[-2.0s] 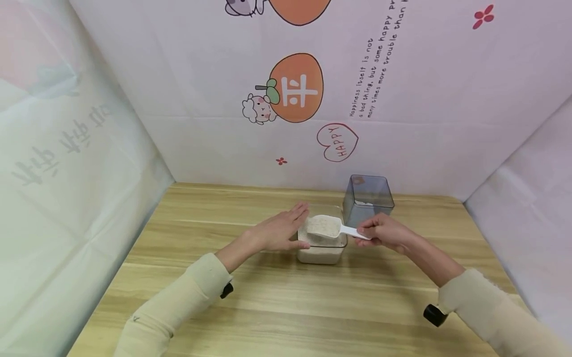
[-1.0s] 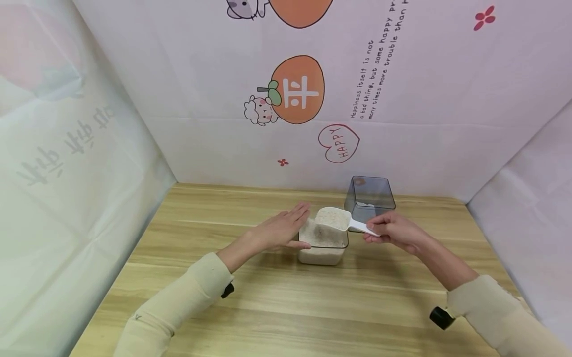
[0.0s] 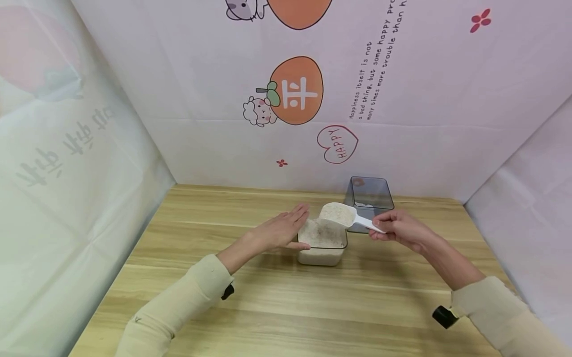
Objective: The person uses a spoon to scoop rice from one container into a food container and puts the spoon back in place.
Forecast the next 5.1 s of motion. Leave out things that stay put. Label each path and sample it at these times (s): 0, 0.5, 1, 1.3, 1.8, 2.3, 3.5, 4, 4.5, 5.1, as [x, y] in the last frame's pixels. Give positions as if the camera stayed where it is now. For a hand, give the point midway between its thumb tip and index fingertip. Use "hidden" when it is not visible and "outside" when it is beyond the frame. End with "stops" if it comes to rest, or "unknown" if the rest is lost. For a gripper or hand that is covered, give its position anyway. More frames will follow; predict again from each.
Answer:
white plastic scoop: [345, 215] [354, 209] [363, 203] [368, 200] [376, 196] stops
right hand: [375, 228] [384, 221] [395, 214] [399, 211] [403, 206] [406, 205] stops

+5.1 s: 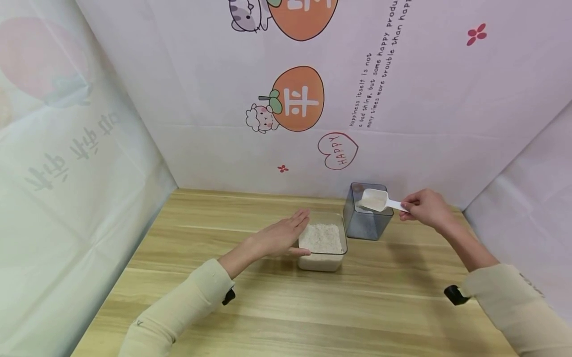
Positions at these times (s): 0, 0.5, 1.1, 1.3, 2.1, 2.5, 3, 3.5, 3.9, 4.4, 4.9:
white plastic scoop: [380, 201] [380, 201] [380, 200] [380, 200] [373, 193] [352, 205] [335, 220] [326, 223] [318, 227] [321, 236] [320, 237]
right hand: [406, 208] [405, 208] [405, 206] [406, 206] [402, 201] [384, 210] [365, 222] [348, 225] [342, 228] [342, 231] [346, 235]

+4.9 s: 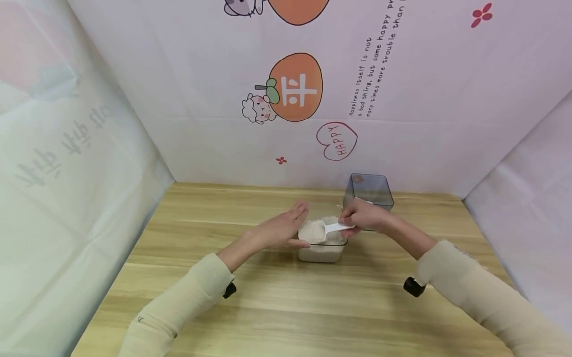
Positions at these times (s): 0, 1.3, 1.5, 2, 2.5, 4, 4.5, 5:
white plastic scoop: [320, 230] [332, 222] [335, 220] [338, 217] [345, 213] [379, 191] [383, 189] [383, 188]
right hand: [346, 228] [363, 226] [364, 226] [367, 224] [375, 221] [410, 201] [412, 198] [413, 195]

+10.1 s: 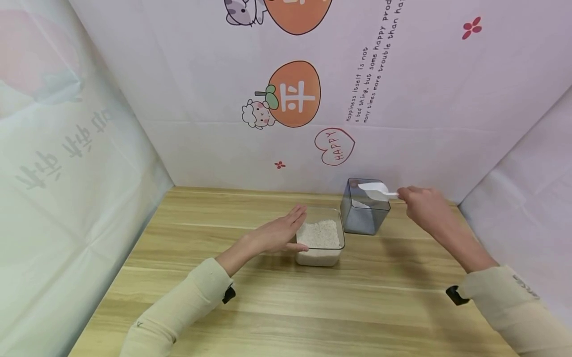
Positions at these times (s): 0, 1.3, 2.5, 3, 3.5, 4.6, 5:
white plastic scoop: [377, 191] [375, 188] [325, 219] [327, 229] [326, 235] stops
right hand: [411, 198] [405, 192] [350, 220] [352, 229] [339, 233] [343, 235] [351, 236]

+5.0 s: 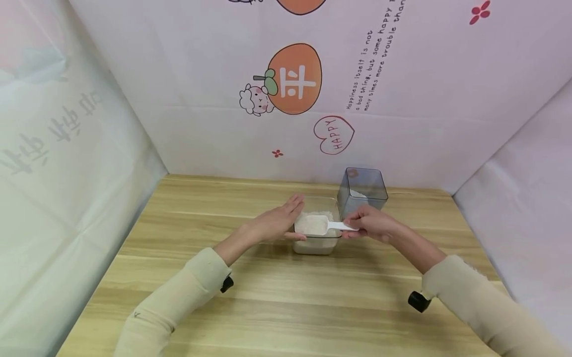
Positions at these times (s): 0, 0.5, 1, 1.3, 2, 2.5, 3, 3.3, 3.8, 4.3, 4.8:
white plastic scoop: [322, 225] [324, 223] [325, 226] [326, 224] [334, 216] [341, 208] [352, 198] [363, 190] [374, 185] stops
right hand: [349, 227] [353, 231] [354, 237] [355, 235] [363, 228] [371, 222] [382, 213] [392, 204] [402, 196] [403, 194] [406, 191]

